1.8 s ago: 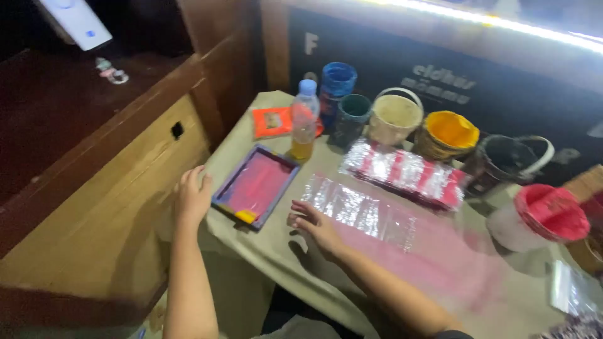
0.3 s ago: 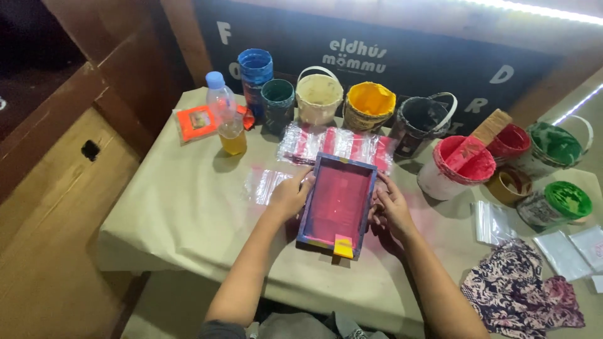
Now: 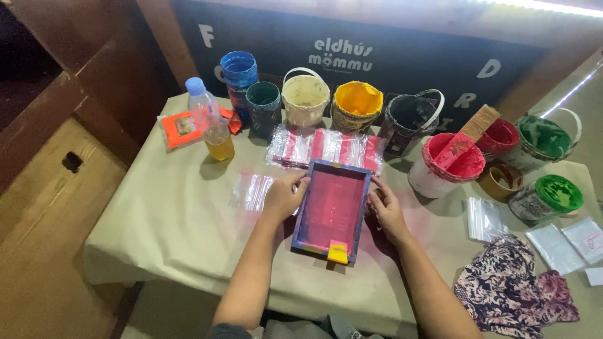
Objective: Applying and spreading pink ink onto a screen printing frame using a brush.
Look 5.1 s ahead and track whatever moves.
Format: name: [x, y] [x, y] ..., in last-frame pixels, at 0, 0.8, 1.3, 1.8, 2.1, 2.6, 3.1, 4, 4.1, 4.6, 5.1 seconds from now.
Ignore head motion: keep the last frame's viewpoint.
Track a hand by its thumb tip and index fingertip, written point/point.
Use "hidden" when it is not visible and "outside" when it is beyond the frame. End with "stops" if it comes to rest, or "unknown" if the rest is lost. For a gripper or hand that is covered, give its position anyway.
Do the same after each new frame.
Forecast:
left hand: [310, 180]/[309, 173] [309, 194]/[304, 186] [311, 195]/[303, 189] [310, 192]/[306, 184] [308, 194]/[307, 183] [308, 196]/[306, 181] [298, 192]/[300, 182] [303, 216]/[303, 195] stops
right hand: [371, 194]/[371, 176] [367, 196]/[369, 181] [364, 198]/[362, 183] [371, 197]/[373, 179] [371, 197]/[373, 179] [362, 203]/[367, 182] [363, 201]/[367, 182] [359, 206]/[366, 183] stops

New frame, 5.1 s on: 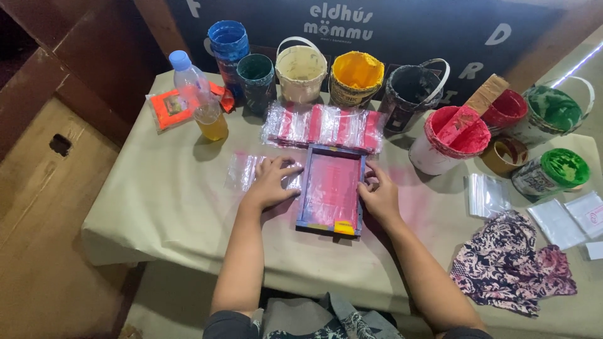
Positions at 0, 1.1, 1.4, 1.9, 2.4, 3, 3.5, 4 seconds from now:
ink-coated wooden stirring stick: [472, 109] [472, 109] [472, 109] [462, 123] [439, 137] [449, 131] [444, 139] [430, 149]
white bucket of pink ink: [448, 142] [448, 142] [448, 142] [437, 141] [414, 155] [414, 156] [414, 156] [403, 174]
left hand: [300, 194]/[301, 174] [304, 180]/[304, 171] stops
right hand: [358, 184]/[365, 160] [488, 140]/[498, 125] [499, 97]/[521, 82] [471, 109]/[466, 115] [460, 118]/[454, 119] [480, 117]/[479, 110] [477, 119]/[487, 100] [470, 122]/[469, 107]

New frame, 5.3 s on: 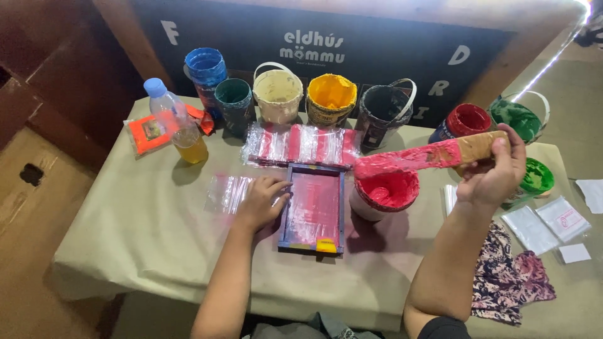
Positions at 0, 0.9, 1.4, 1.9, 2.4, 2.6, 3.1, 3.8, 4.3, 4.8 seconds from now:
ink-coated wooden stirring stick: [432, 155] [352, 163] [348, 165] [349, 169] [363, 163] [364, 161] [345, 170] [390, 157] [399, 151] [442, 151]
right hand: [499, 142]/[501, 130] [383, 145]/[383, 132] [371, 149]/[372, 135] [369, 150]/[368, 136] [397, 149]/[400, 135] [396, 149]/[400, 135] [361, 153]/[361, 138] [434, 147]/[441, 131] [456, 135]/[463, 123] [506, 144]/[520, 132]

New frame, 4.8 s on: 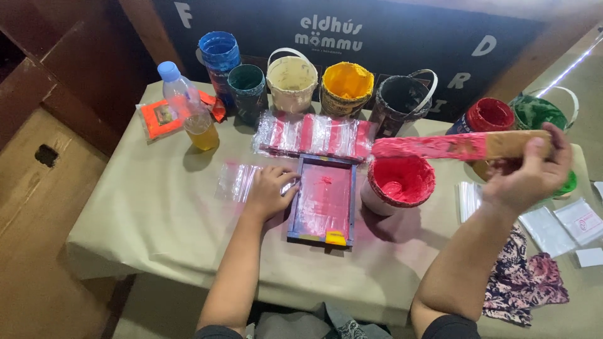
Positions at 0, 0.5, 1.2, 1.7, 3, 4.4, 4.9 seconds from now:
small yellow squeegee: [335, 238] [335, 238] [335, 238] [335, 238] [334, 235] [327, 172] [325, 204]
ink-coated wooden stirring stick: [462, 147] [444, 157] [480, 154] [485, 149] [477, 152] stops
white bucket of pink ink: [397, 186] [397, 186] [422, 170] [431, 155] stops
right hand: [534, 142]/[550, 130] [487, 138]/[491, 121] [531, 136]/[540, 125] [532, 136]/[547, 129] [351, 241]/[344, 226] [328, 181]/[326, 173] [330, 215]/[323, 206]

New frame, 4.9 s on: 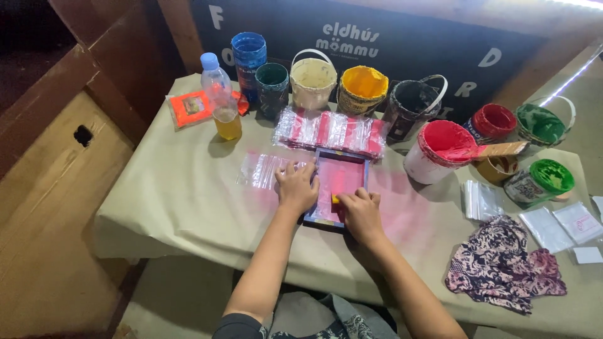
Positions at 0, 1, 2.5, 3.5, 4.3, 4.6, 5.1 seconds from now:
small yellow squeegee: [336, 199] [356, 165] [347, 174] [340, 216] [335, 198] [339, 221] [345, 171]
right hand: [342, 208]/[336, 199] [360, 167]/[358, 164] [351, 178]/[348, 175] [349, 222]/[341, 214] [340, 202]/[335, 196] [347, 225]/[338, 217] [349, 176]/[344, 169]

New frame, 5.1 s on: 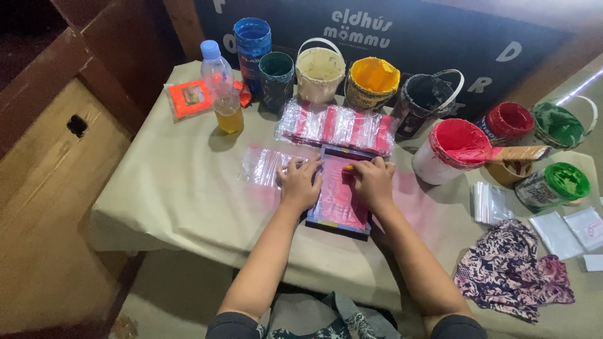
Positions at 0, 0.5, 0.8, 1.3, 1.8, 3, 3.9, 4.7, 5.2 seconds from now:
small yellow squeegee: [350, 169] [346, 200] [346, 219] [359, 171] [347, 215] [343, 201] [349, 187] [348, 171] [340, 210]
right hand: [354, 174]/[349, 167] [349, 208]/[346, 197] [355, 225]/[347, 217] [363, 175]/[359, 173] [357, 224]/[348, 214] [347, 209]/[351, 208] [355, 194]/[350, 189] [352, 174]/[347, 170] [354, 221]/[342, 211]

